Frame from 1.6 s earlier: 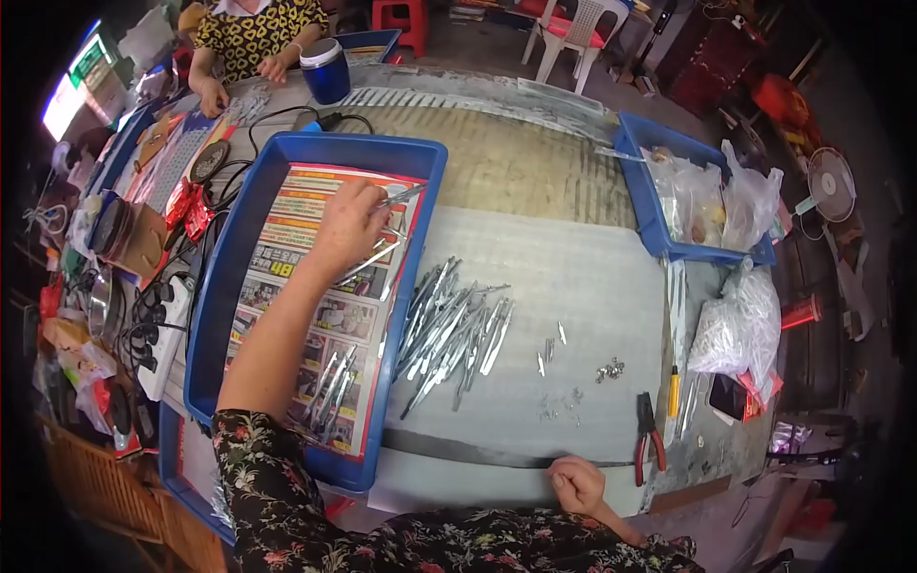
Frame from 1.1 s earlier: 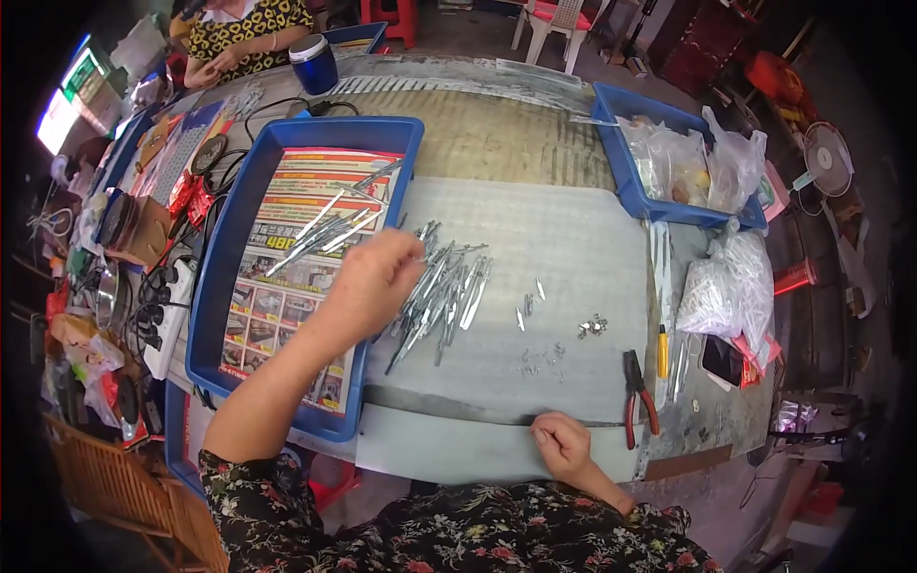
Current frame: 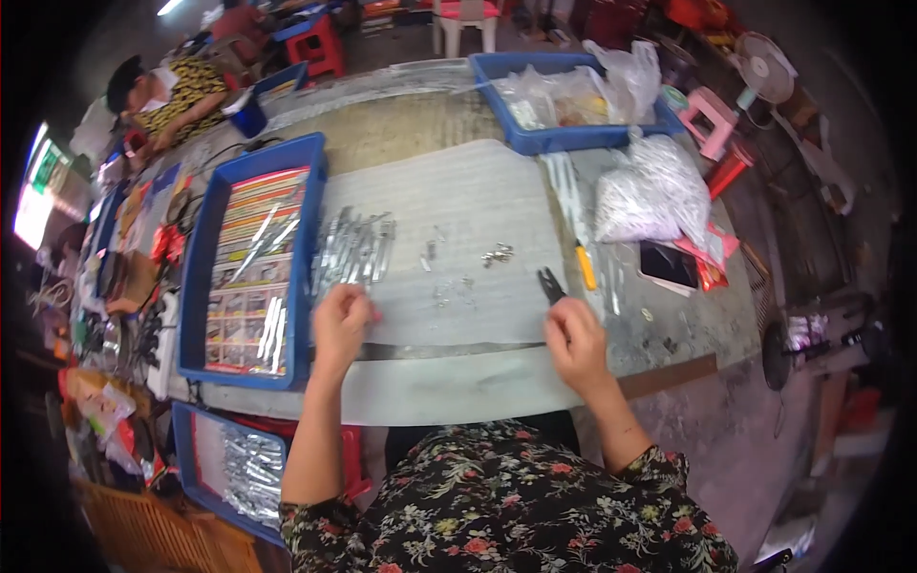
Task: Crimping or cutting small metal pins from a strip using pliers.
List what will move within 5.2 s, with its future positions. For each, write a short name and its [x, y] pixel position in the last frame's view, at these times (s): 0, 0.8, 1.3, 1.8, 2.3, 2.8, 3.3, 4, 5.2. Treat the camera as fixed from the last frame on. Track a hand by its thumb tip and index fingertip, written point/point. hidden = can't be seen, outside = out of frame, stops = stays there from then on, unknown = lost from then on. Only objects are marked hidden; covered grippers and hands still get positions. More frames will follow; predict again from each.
red-handled pliers: [559, 302] [586, 303] [528, 346] [491, 366] [488, 368] [489, 367] [488, 367] [485, 367] [523, 352]
slim metal handle: hidden [413, 316] [413, 329] [427, 336] [435, 342] [434, 339] [435, 338] [434, 339] [430, 368]
left hand: [363, 299]/[367, 299] [415, 338]/[420, 322] [414, 350]/[419, 335] [426, 361]/[432, 343] [432, 364]/[439, 348] [431, 362]/[430, 346] [433, 363]/[434, 346] [433, 362]/[435, 347] [422, 386]/[425, 372]
right hand: [549, 325]/[555, 317] [587, 322]/[582, 307] [550, 367]/[533, 361] [512, 403]/[500, 383] [509, 404]/[502, 386] [508, 403]/[501, 389] [506, 403]/[502, 385] [507, 403]/[504, 388] [539, 386]/[535, 378]

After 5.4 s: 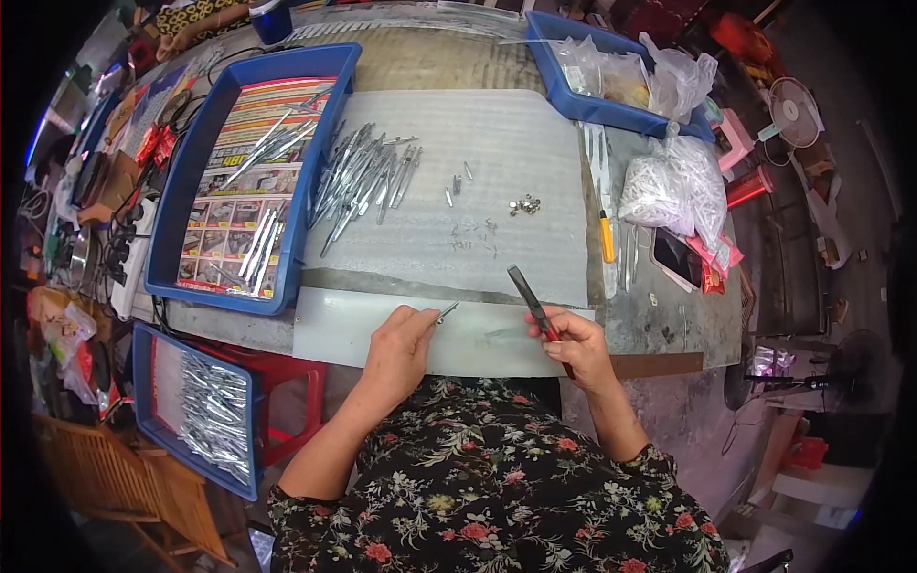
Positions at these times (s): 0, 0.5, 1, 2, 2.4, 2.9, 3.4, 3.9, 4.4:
slim metal handle: [444, 312] [455, 306] [460, 304] hidden hidden hidden hidden hidden [399, 238]
left hand: [431, 330]/[437, 315] [445, 326]/[453, 315] [451, 322]/[459, 311] [466, 321]/[482, 320] [464, 324]/[476, 319] [465, 331]/[473, 320] [470, 335]/[478, 321] [500, 310]/[510, 314] [398, 257]/[393, 259]
right hand: [547, 352]/[540, 340] [538, 341]/[546, 327] [534, 344]/[546, 327] [682, 282]/[672, 285] [709, 288]/[695, 315] [707, 289]/[695, 314] [672, 284]/[662, 306] [510, 376]/[506, 357] [541, 348]/[555, 318]

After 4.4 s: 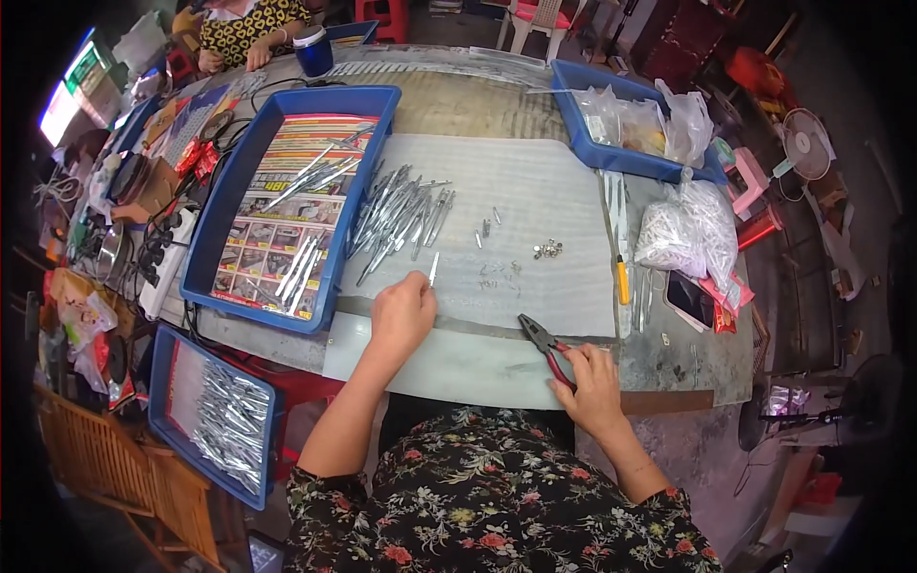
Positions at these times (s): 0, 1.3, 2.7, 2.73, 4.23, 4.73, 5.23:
red-handled pliers: [552, 351] [552, 360] [519, 355] [519, 356] [513, 360] [524, 355] [535, 353]
slim metal handle: hidden hidden [483, 308] [483, 309] [475, 320] [432, 270] hidden
left hand: [430, 292]/[424, 294] [415, 253]/[414, 247] [472, 334]/[477, 318] [472, 334]/[477, 318] [465, 341]/[471, 325] [426, 294]/[425, 280] [429, 235]/[427, 234]
right hand: [558, 383]/[572, 355] [577, 399]/[551, 384] [528, 399]/[531, 379] [528, 399]/[530, 380] [524, 399]/[527, 384] [539, 391]/[527, 378] [547, 388]/[538, 373]

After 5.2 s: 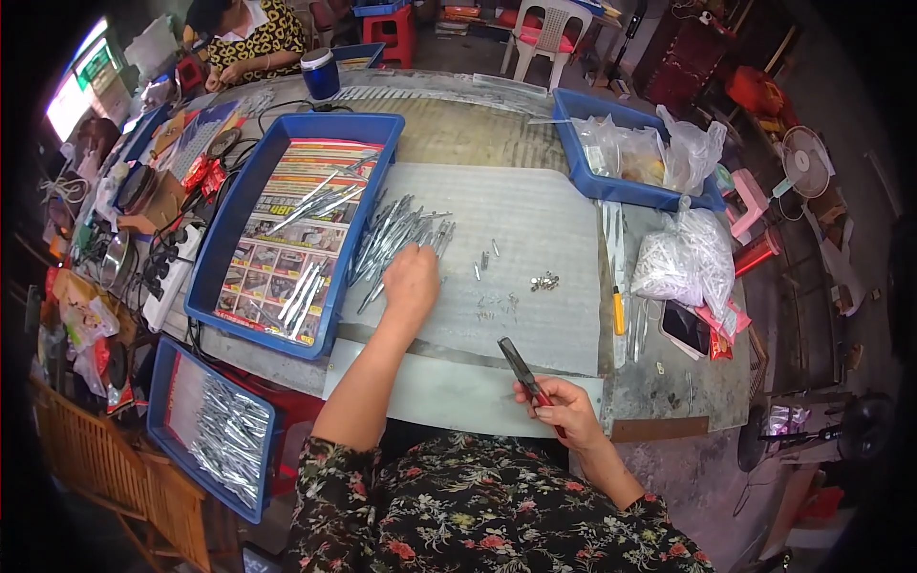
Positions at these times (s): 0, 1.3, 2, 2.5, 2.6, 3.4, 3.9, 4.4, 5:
red-handled pliers: [529, 382] [507, 380] [510, 380] [509, 382] [509, 379] [515, 376] [532, 381] stops
slim metal handle: hidden [473, 343] [475, 340] [475, 336] [472, 335] [428, 312] [429, 316] [419, 328] [408, 322]
left hand: [427, 264]/[426, 263] [462, 366]/[469, 347] [465, 366]/[467, 344] [465, 361]/[467, 340] [462, 360]/[464, 340] [426, 333]/[426, 320] [406, 308]/[407, 309] [426, 251]/[424, 251] [395, 335]/[387, 332]
right hand: [540, 417]/[531, 402] [516, 424]/[522, 408] [518, 419]/[522, 406] [521, 418]/[512, 404] [518, 417]/[516, 402] [524, 410]/[520, 402] [536, 416]/[532, 403] stops

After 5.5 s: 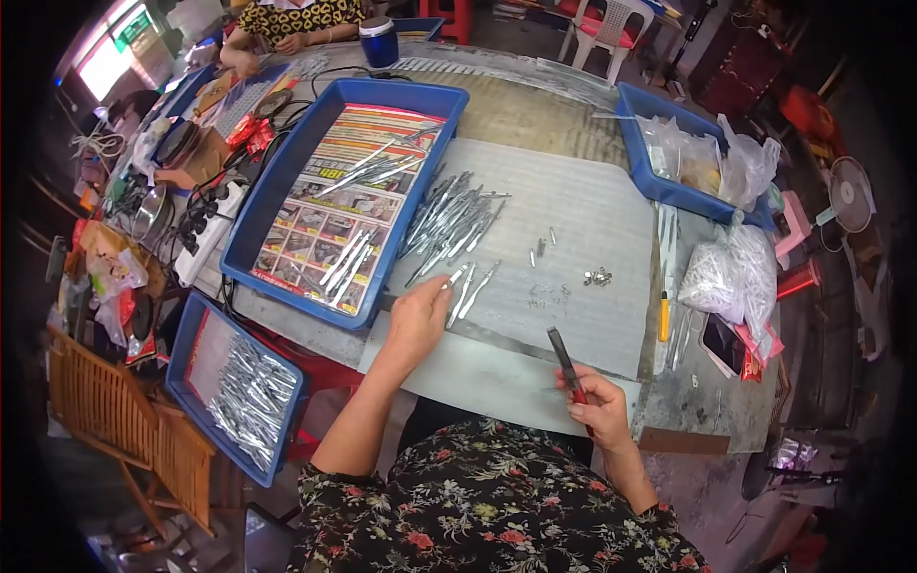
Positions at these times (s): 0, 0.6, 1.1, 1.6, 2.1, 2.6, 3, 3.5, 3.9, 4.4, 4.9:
red-handled pliers: [570, 375] [542, 374] [540, 376] [544, 373] [541, 380] [553, 367] [556, 374] [562, 375] [553, 367] [549, 373] [547, 373]
slim metal handle: hidden [511, 330] [513, 333] [511, 328] [513, 329] [458, 279] [453, 286] [447, 294] [443, 301] stops
slim metal handle: [486, 226] [486, 226] [486, 226] [486, 226] [486, 226] [486, 226] [486, 226] [497, 206] [507, 305] [524, 328] [520, 323]
left hand: [442, 291]/[440, 284] [499, 348]/[506, 332] [502, 353]/[510, 336] [498, 351]/[503, 332] [501, 353]/[505, 333] [450, 306]/[452, 290] [463, 261]/[463, 259] [478, 225]/[475, 225] [496, 325]/[500, 308] [509, 349]/[515, 332] [504, 346]/[509, 327]
right hand: [568, 412]/[568, 398] [545, 415]/[552, 400] [544, 413]/[550, 400] [547, 413]/[552, 401] [542, 417]/[544, 408] [556, 406]/[553, 396] [560, 410]/[556, 395] [563, 412]/[561, 397] [551, 409]/[559, 394] stops

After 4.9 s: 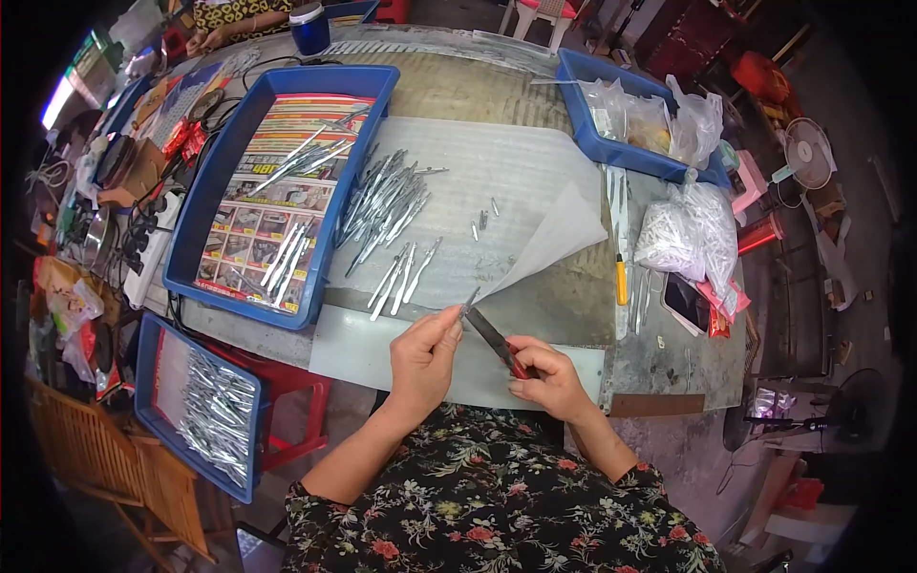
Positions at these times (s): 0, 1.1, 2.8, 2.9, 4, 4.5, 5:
red-handled pliers: [506, 351] [505, 364] [540, 346] [540, 346] [540, 346] [540, 346] [512, 347]
slim metal handle: [468, 302] [469, 307] [504, 321] [503, 321] [503, 325] [513, 320] [456, 311]
left hand: [456, 327]/[459, 307] [455, 330]/[458, 310] [483, 348]/[490, 325] [483, 348]/[490, 325] [489, 348]/[494, 326] [494, 342]/[499, 321] [446, 339]/[449, 318]
right hand: [511, 390]/[516, 376] [515, 393]/[508, 385] [495, 339]/[499, 335] [496, 339]/[499, 337] [503, 332]/[506, 337] [507, 331]/[506, 336] [522, 380]/[531, 350]

